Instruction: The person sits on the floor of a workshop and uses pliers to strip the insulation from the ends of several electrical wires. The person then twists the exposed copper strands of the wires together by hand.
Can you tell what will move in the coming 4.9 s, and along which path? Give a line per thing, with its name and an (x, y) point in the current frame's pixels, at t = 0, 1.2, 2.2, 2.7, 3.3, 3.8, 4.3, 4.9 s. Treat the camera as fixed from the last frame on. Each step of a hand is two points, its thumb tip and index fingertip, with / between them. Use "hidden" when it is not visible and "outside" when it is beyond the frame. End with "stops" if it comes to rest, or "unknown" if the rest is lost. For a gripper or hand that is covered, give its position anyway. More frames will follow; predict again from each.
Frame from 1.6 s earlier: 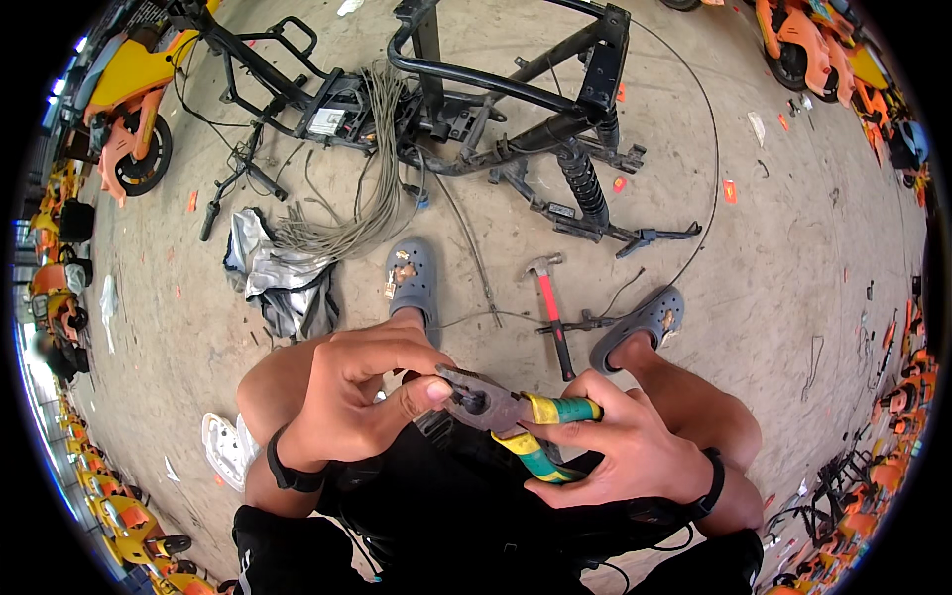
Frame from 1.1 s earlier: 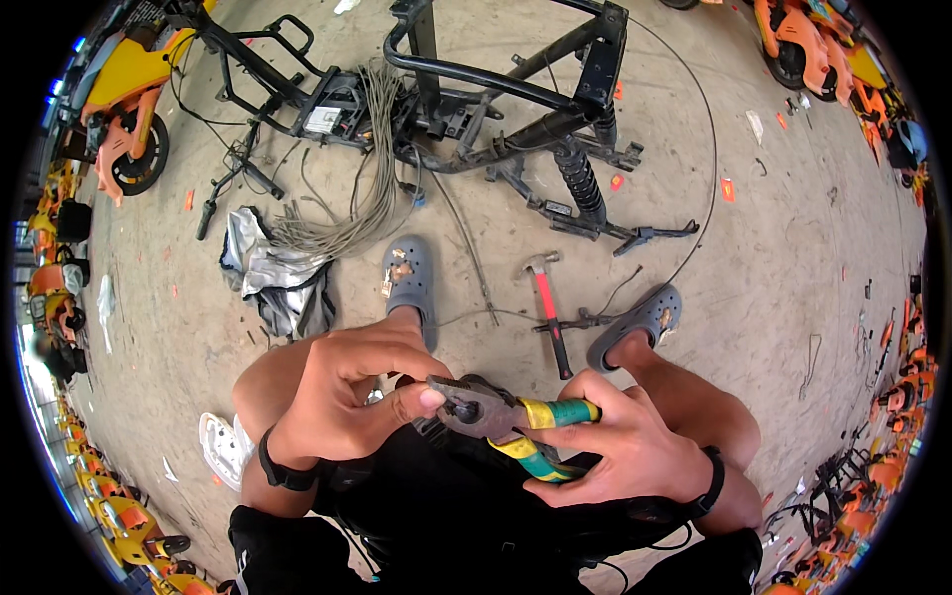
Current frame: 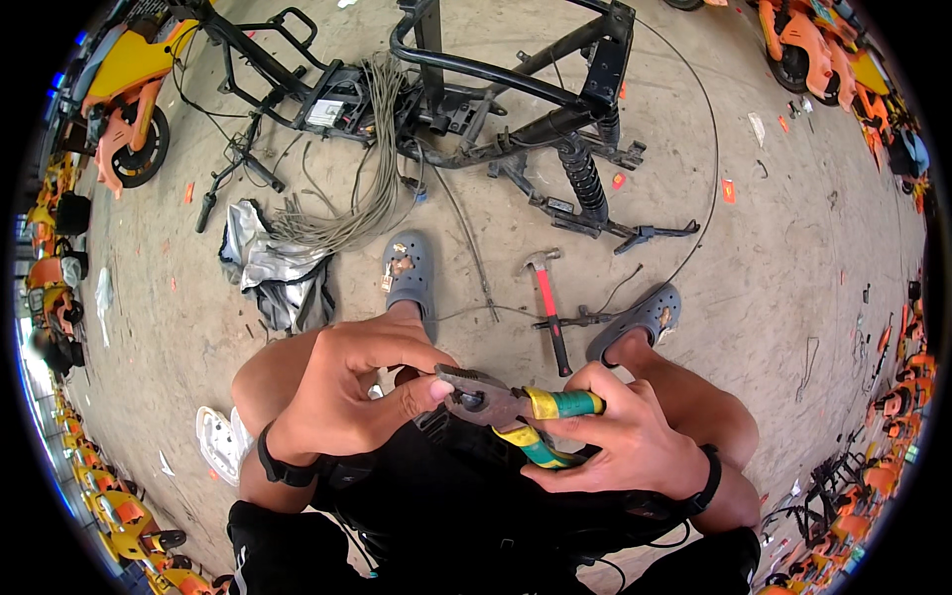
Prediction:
green and yellow handled pliers: (519, 412) (514, 419) (642, 286) (611, 288) (560, 288) (593, 279) (574, 285) (568, 290)
short piece of dark wire: (399, 375) (405, 395) (434, 358) (484, 375) (496, 373) (494, 371) (509, 366) (503, 357)
left hand: (449, 393)/(452, 377) (450, 401)/(450, 406) (415, 376)/(431, 353) (471, 391)/(488, 368) (510, 393)/(523, 366) (519, 385)/(530, 359) (521, 376)/(531, 354) (515, 371)/(514, 358)
right hand: (537, 469)/(537, 423) (547, 465)/(544, 434) (605, 380)/(597, 347) (545, 398)/(551, 372) (537, 371)/(518, 353) (547, 362)/(534, 352) (539, 358)/(533, 354) (537, 363)/(529, 358)

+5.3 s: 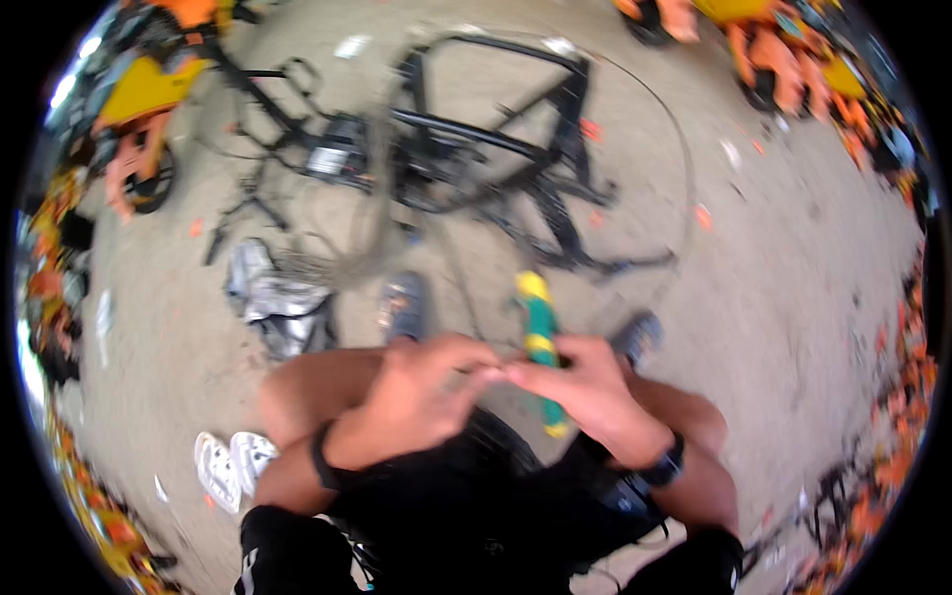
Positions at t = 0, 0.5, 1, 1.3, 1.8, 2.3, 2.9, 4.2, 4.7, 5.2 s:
green and yellow handled pliers: (535, 312) (574, 311) (560, 307) (553, 314) (552, 310) (555, 312) (564, 297) (558, 310) (573, 297) (603, 284)
short piece of dark wire: (483, 367) (545, 346) (535, 355) (529, 361) (517, 351) hidden hidden (521, 375) (531, 355) (553, 341)
left hand: (495, 374)/(499, 358) (517, 375)/(506, 361) (516, 365)/(512, 355) (511, 371)/(512, 359) (520, 360)/(501, 362) (519, 351)/(514, 381) (529, 343)/(520, 376) (494, 376)/(499, 408) (487, 415)/(479, 437) (471, 363)/(513, 363)
right hand: (515, 371)/(513, 365) (540, 349)/(545, 346) (543, 344)/(547, 336) (537, 361)/(537, 356) (528, 352)/(532, 354) (535, 351)/(544, 347) (542, 343)/(548, 343) (540, 361)/(524, 356) (562, 324)/(554, 314) (596, 325)/(578, 316)

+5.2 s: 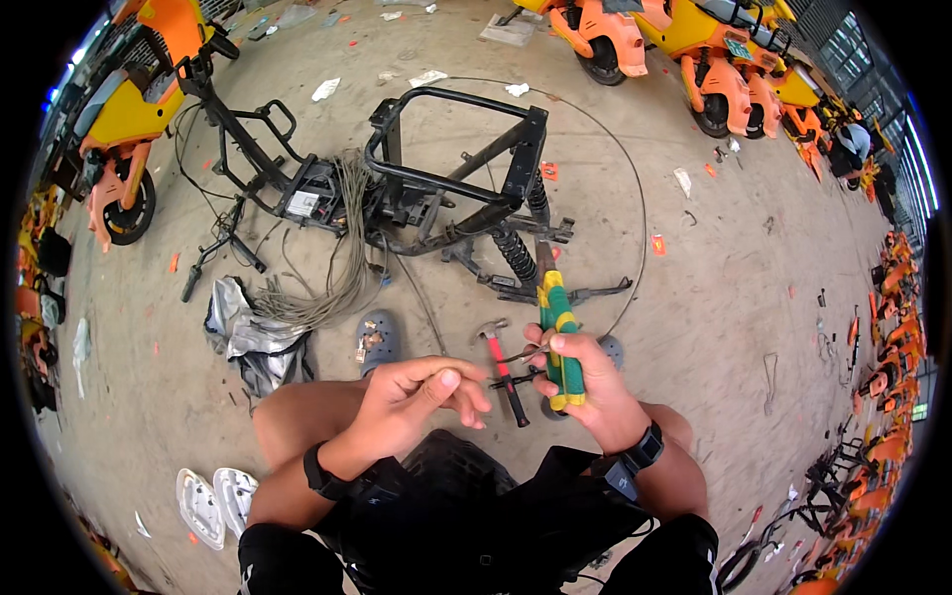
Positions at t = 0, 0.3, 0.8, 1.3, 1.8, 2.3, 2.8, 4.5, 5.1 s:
green and yellow handled pliers: (556, 305) (556, 304) (558, 306) (542, 317) (516, 329) (514, 330) (501, 343) hidden (506, 355)
short piece of dark wire: (518, 357) (520, 361) (511, 370) (495, 386) (487, 390) (488, 397) (464, 418) hidden (479, 335)
left hand: (449, 376)/(484, 375) (460, 386)/(491, 375) (484, 408)/(490, 395) (502, 414)/(484, 393) (484, 399)/(479, 400) (485, 406)/(482, 406) (488, 417)/(486, 419) (475, 370)/(471, 369) (460, 352)/(460, 339)
right hand: (553, 340)/(537, 335) (552, 340)/(533, 337) (552, 344)/(533, 340) (514, 377)/(512, 377) (499, 394)/(501, 388) (501, 382)/(495, 388) (501, 393)/(485, 396) (517, 376)/(531, 379) (505, 275)/(492, 307)

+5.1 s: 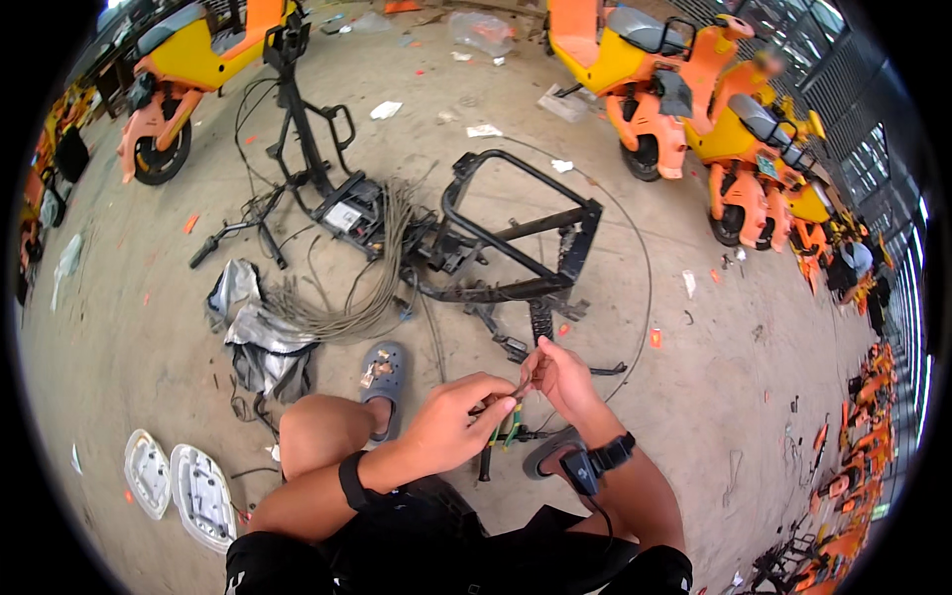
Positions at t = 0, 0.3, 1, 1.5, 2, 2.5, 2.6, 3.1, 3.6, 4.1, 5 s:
short piece of dark wire: (515, 393) (493, 413) (521, 438) (519, 443) (510, 443) (516, 425) (516, 429) (525, 437) (520, 440) (515, 407) (515, 410)
left hand: (512, 405)/(511, 394) (498, 419)/(502, 410) (523, 419)/(511, 434) (522, 424)/(511, 442) (518, 416)/(508, 431) (519, 416)/(508, 418) (521, 419)/(510, 421) (531, 416)/(532, 435) (517, 405)/(526, 425) (510, 397)/(516, 416) (511, 403)/(514, 414)
right hand: (539, 344)/(522, 369) (534, 406)/(529, 417) (522, 447)/(532, 450) (511, 459)/(526, 460) (505, 460)/(518, 459) (547, 429)/(547, 424) (517, 457)/(534, 433) (522, 447)/(530, 436) (533, 428)/(527, 419) (533, 395)/(521, 398) (527, 403)/(513, 383)

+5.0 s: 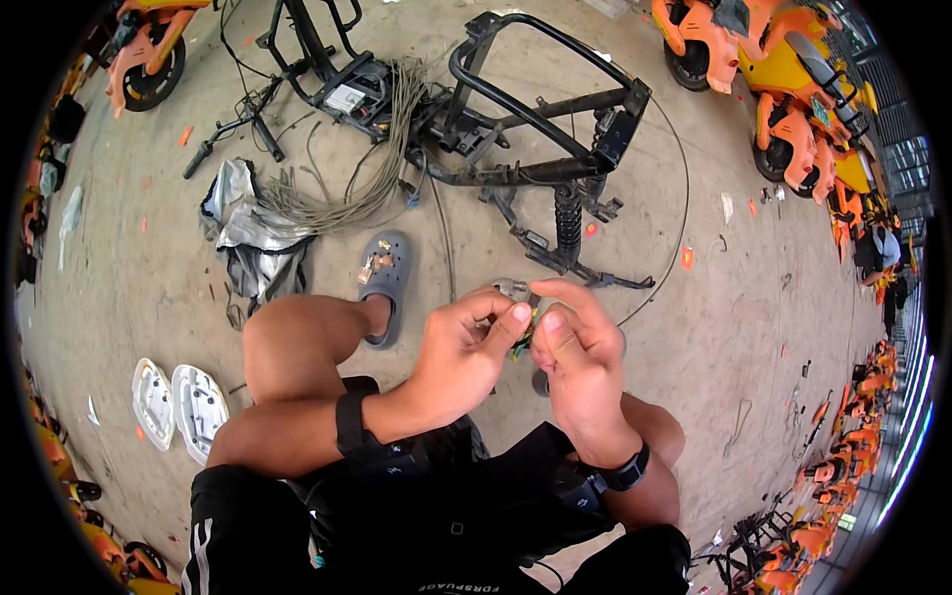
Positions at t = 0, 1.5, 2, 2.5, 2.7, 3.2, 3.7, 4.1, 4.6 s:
short piece of dark wire: (528, 321) (522, 365) (527, 329) (535, 321) (538, 318) (528, 326) (521, 348) (524, 348) (504, 352)
left hand: (523, 310)/(526, 326) (531, 302)/(537, 332) (525, 295)/(528, 321) (528, 293)/(529, 315) (535, 288)/(534, 307) (539, 292)/(532, 307) (531, 295)/(537, 278) (541, 319)/(548, 301) (529, 313)/(536, 306)
right hand: (545, 314)/(529, 283) (543, 352)/(537, 339) (547, 296)/(543, 281) (559, 300)/(557, 285) (575, 290)/(559, 272) (536, 331)/(534, 301) (542, 320)/(535, 308) (543, 322)/(544, 308) (532, 328)/(528, 318)

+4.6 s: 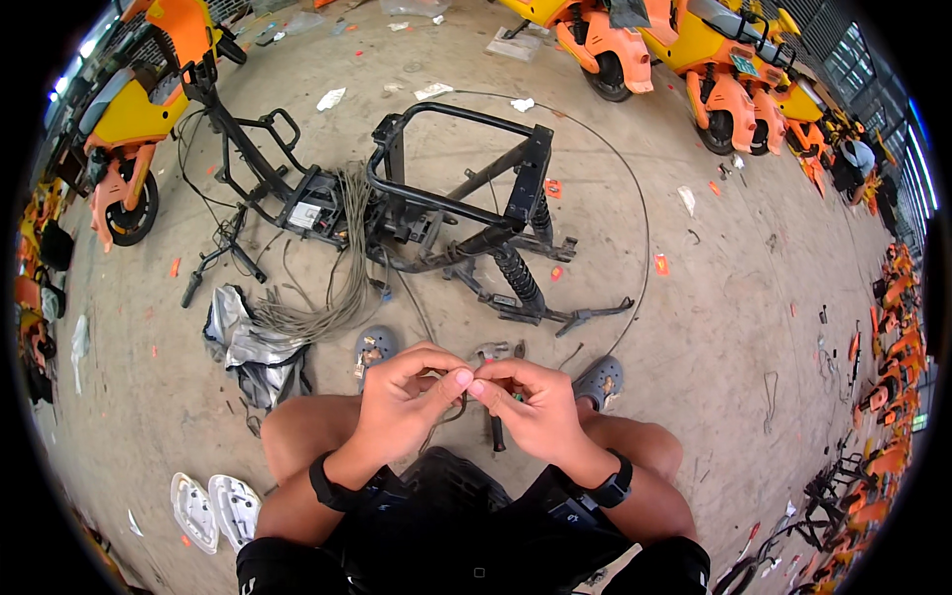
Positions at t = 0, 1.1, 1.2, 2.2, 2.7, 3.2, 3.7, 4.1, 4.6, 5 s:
short piece of dark wire: (454, 412) (474, 411) (474, 412) (507, 369) (507, 368) (477, 372) (479, 390) (470, 404) (468, 410) (471, 421)
left hand: (464, 377)/(470, 369) (480, 393)/(481, 370) (480, 393)/(481, 370) (498, 379)/(503, 367) (503, 367)/(504, 361) (473, 364)/(481, 360) (469, 369)/(473, 381) (474, 375)/(474, 381) (462, 393)/(465, 388) (467, 418)/(463, 409)
right hand: (474, 388)/(472, 379) (490, 380)/(483, 375) (490, 380)/(483, 376) (515, 370)/(516, 368) (521, 366)/(516, 363) (486, 375)/(487, 367) (474, 395)/(483, 387) (480, 398)/(486, 399) (486, 407)/(497, 412) (478, 420)/(493, 422)

